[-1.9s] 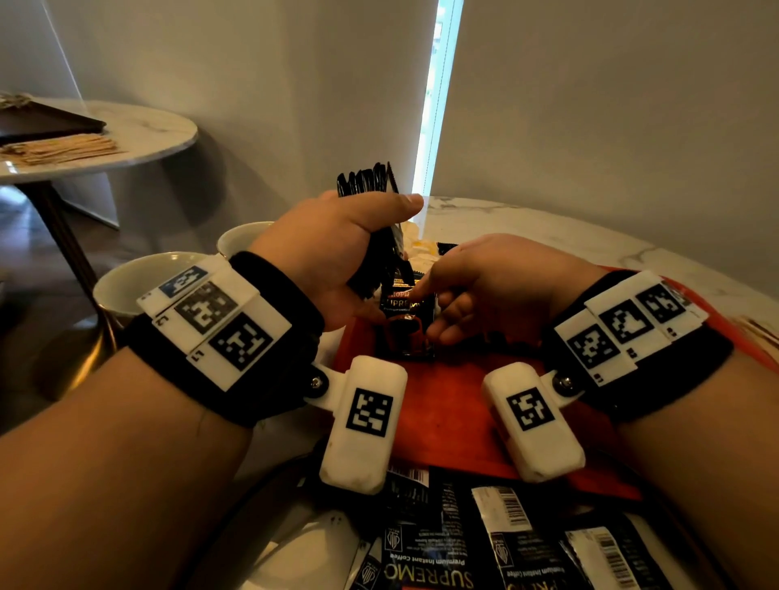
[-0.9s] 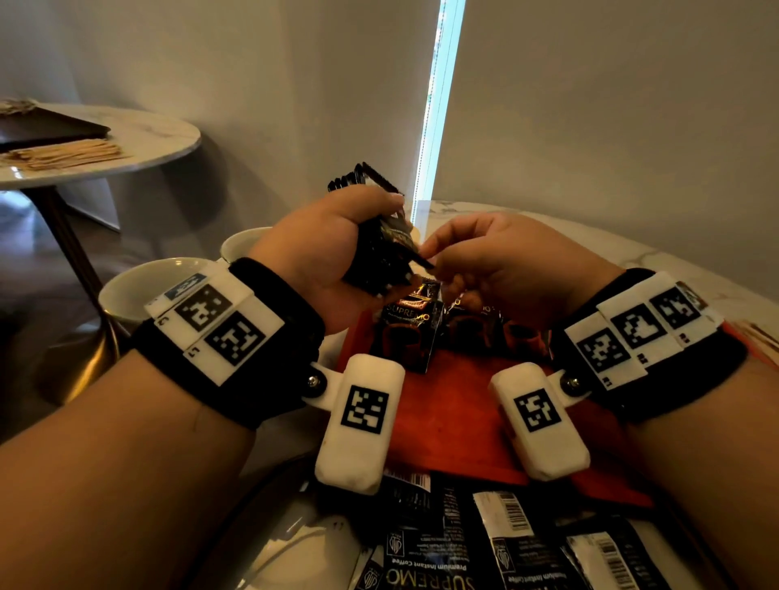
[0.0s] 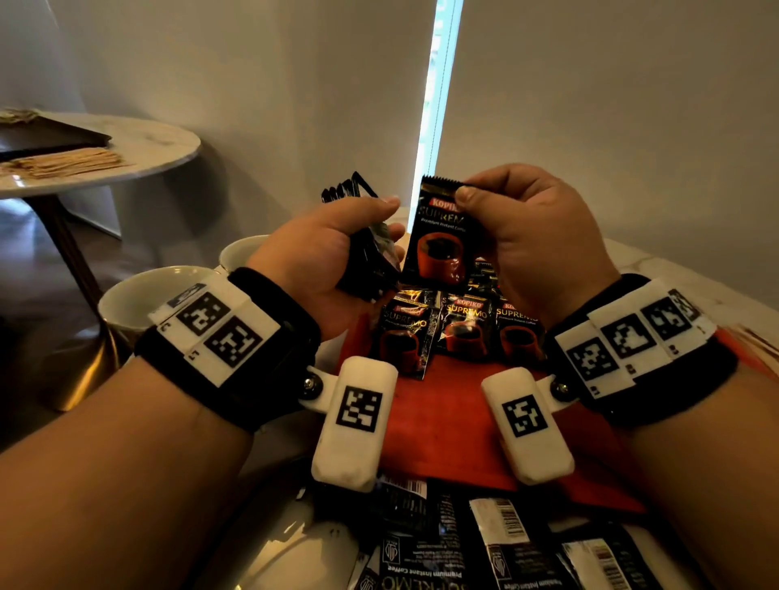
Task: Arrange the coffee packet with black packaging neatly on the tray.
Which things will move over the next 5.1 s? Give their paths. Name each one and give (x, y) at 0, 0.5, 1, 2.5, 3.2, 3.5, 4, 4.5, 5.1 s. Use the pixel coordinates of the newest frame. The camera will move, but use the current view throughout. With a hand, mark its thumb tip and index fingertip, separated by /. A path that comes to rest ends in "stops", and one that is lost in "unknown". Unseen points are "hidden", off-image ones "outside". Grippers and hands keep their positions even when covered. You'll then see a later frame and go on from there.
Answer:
stack of black coffee packets: (368, 243) (366, 235) (345, 223) (381, 287) (381, 287) (386, 270) (385, 246) (382, 240) (374, 248)
black Kopiko coffee packet: (442, 234) (423, 272) (409, 324) (407, 341) stops
left hand: (403, 203)/(407, 232) (405, 230)/(401, 234) (378, 198)/(379, 217) (415, 269)/(417, 280) (417, 269)/(418, 278) (413, 235)/(426, 258) (394, 176)/(436, 216) (379, 199)/(410, 211) (382, 217)/(402, 224)
right hand: (461, 194)/(464, 191) (435, 232)/(426, 225) (436, 287)/(434, 283) (425, 268)/(436, 302) (431, 258)/(439, 290) (419, 255)/(431, 251) (410, 278)/(402, 218) (436, 250)/(411, 212) (476, 181)/(456, 197)

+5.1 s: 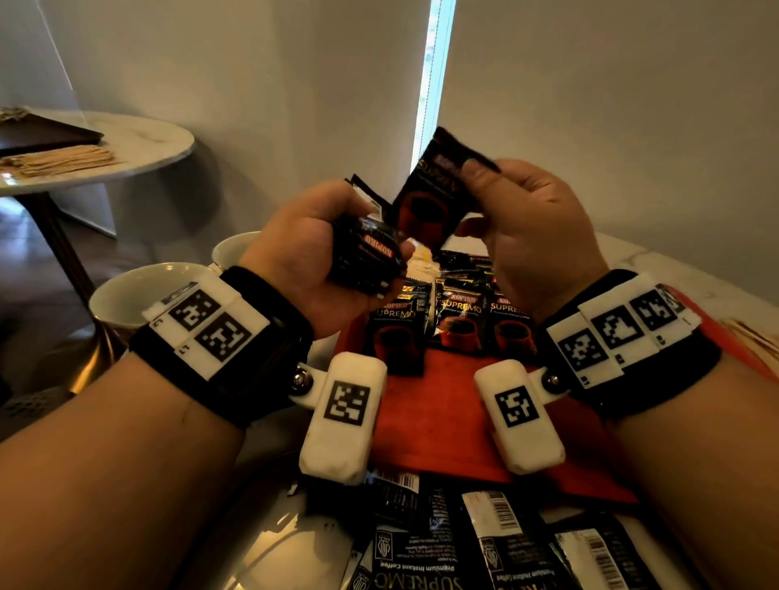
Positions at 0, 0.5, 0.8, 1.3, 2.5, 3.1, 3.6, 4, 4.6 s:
stack of black coffee packets: (366, 243) (368, 243) (366, 241) (342, 220) (370, 273) (380, 242) (396, 229) (399, 231) (368, 220)
black Kopiko coffee packet: (437, 190) (428, 261) (427, 266) (426, 279) (396, 348) stops
left hand: (374, 212)/(394, 220) (403, 218)/(422, 231) (407, 228)/(410, 235) (368, 180)/(375, 200) (404, 248)/(406, 258) (384, 173)/(423, 220) (385, 195)/(444, 218) (399, 194)/(448, 218) (372, 194)/(399, 203)
right hand: (467, 176)/(448, 191) (427, 217)/(415, 229) (419, 219)/(429, 229) (438, 241)/(448, 245) (422, 286)/(424, 285) (416, 232)/(422, 204) (409, 292)/(416, 223) (405, 290)/(421, 220) (408, 242)/(387, 203)

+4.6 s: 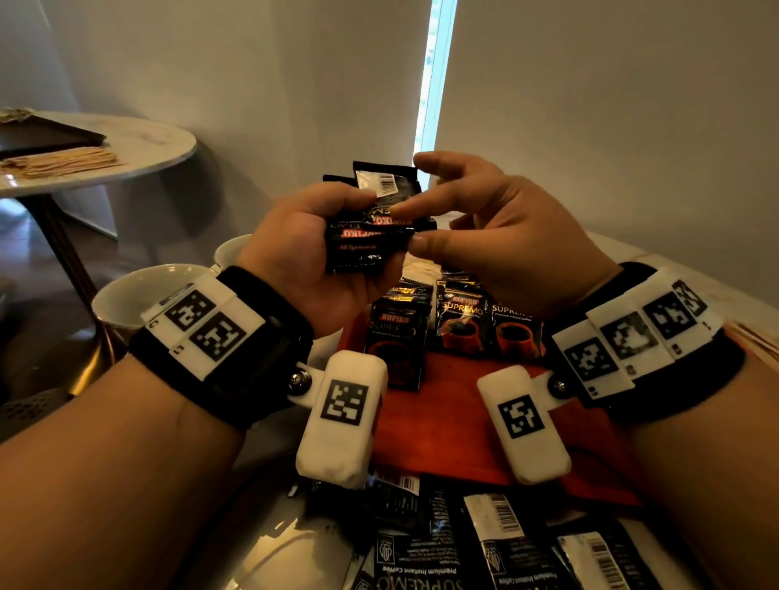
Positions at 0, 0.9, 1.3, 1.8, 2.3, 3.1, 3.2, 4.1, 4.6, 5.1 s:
stack of black coffee packets: (370, 221) (366, 231) (359, 233) (320, 200) (326, 204) (342, 226) (342, 227) (367, 233) (376, 241) (356, 243)
black Kopiko coffee packet: hidden (417, 261) (406, 270) (396, 326) (394, 355) stops
black Kopiko coffee packet: hidden hidden hidden hidden hidden hidden hidden (376, 221) (386, 228) (426, 201)
left hand: (375, 195)/(401, 204) (406, 221)/(419, 228) (404, 229)/(407, 233) (309, 123)/(360, 178) (316, 126)/(368, 179) (354, 166)/(383, 208) (355, 168)/(384, 209) (361, 202)/(400, 210) (374, 215)/(400, 220) (379, 202)/(390, 225)
right hand: (410, 243)/(390, 204) (425, 213)/(422, 217) (433, 229)/(426, 225) (423, 291)/(414, 282) (408, 310)/(407, 300) (406, 315)/(406, 299) (406, 315)/(406, 298) (434, 255)/(405, 206) (416, 267)/(402, 225) (454, 188)/(454, 190)

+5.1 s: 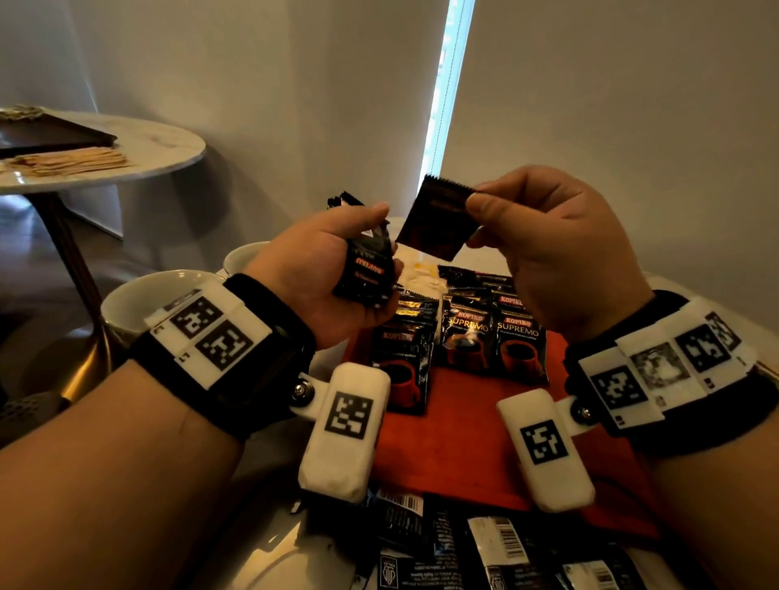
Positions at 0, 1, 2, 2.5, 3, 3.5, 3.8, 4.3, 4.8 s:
stack of black coffee packets: (366, 255) (388, 244) (377, 256) (381, 260) stops
black Kopiko coffee packet: (438, 218) (452, 256) (480, 340) (477, 338) (473, 342) (471, 350) stops
left hand: (392, 217)/(401, 239) (412, 216)/(418, 231) (393, 217)/(424, 236) (397, 225)/(423, 239) (397, 226)/(425, 239) (398, 228)/(427, 239) (397, 228)/(428, 240) (395, 226)/(427, 242) (392, 221)/(426, 239)
right hand: (467, 207)/(468, 209) (469, 257)/(488, 233) (512, 340)/(501, 324) (508, 339)/(499, 319) (508, 337)/(501, 320) (529, 306)/(529, 303) (547, 304)/(551, 312) (534, 330)/(528, 339) (541, 323)/(532, 328)

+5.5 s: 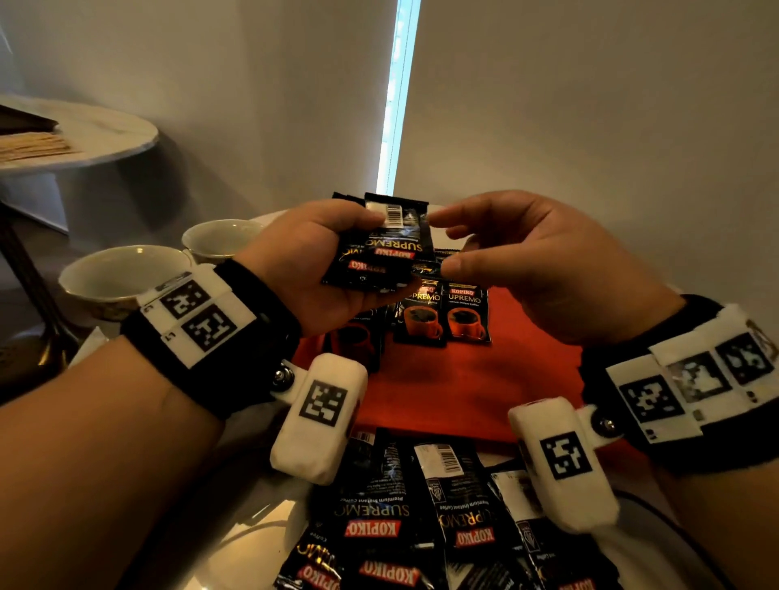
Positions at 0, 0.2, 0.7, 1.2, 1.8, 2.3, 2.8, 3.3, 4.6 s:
stack of black coffee packets: (380, 243) (388, 249) (367, 257) (379, 252) (376, 248) (358, 241) (357, 244) stops
black Kopiko coffee packet: (397, 226) (404, 234) (457, 217) (434, 281) (424, 282) (494, 282) (472, 317) stops
left hand: (385, 220)/(407, 228) (394, 224)/(418, 235) (396, 203)/(411, 221) (418, 250)/(429, 219) (409, 242)/(428, 208) (388, 200)/(396, 210) (387, 206)/(400, 225) (383, 206)/(401, 225) (349, 205)/(397, 215)
right hand: (450, 271)/(436, 223) (447, 285)/(424, 242) (491, 191)/(490, 189) (448, 235)/(448, 232) (442, 250)/(447, 248) (515, 270)/(511, 266) (488, 296)/(482, 291) (488, 300)/(484, 294) (490, 287)/(486, 292)

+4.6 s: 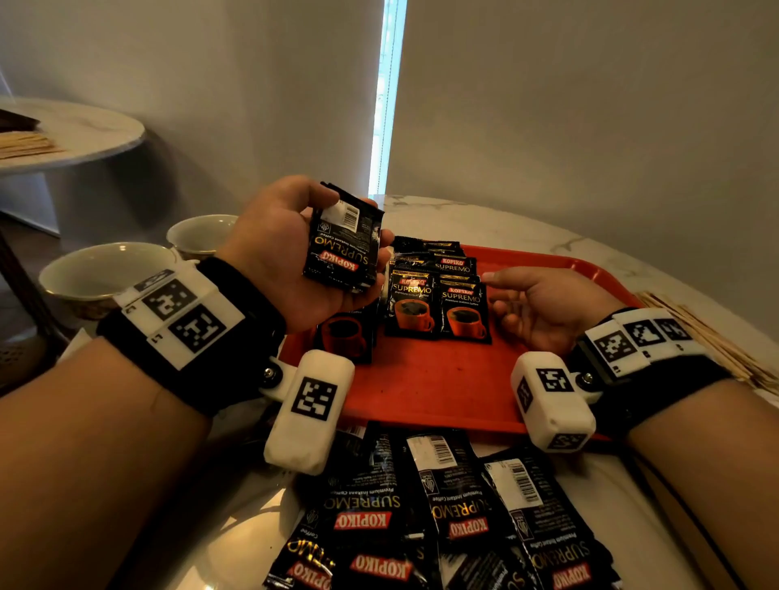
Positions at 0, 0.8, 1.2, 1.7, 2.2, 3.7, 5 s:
stack of black coffee packets: (344, 240) (376, 249) (392, 232) (372, 203) (380, 209) (355, 213) (398, 270)
black Kopiko coffee packet: hidden (383, 239) (409, 222) (464, 215) (430, 251) (441, 270) (430, 311)
left hand: (337, 197)/(385, 206) (380, 214)/(406, 225) (399, 195)/(434, 212) (382, 144)/(402, 162) (427, 198)/(428, 173) (382, 165)/(380, 184) (426, 232)/(423, 255)
right hand: (482, 278)/(478, 283) (437, 284)/(409, 240) (441, 269)/(422, 233) (487, 185)/(489, 185) (454, 201)/(455, 208) (455, 263)/(444, 247) (439, 285)/(424, 282)

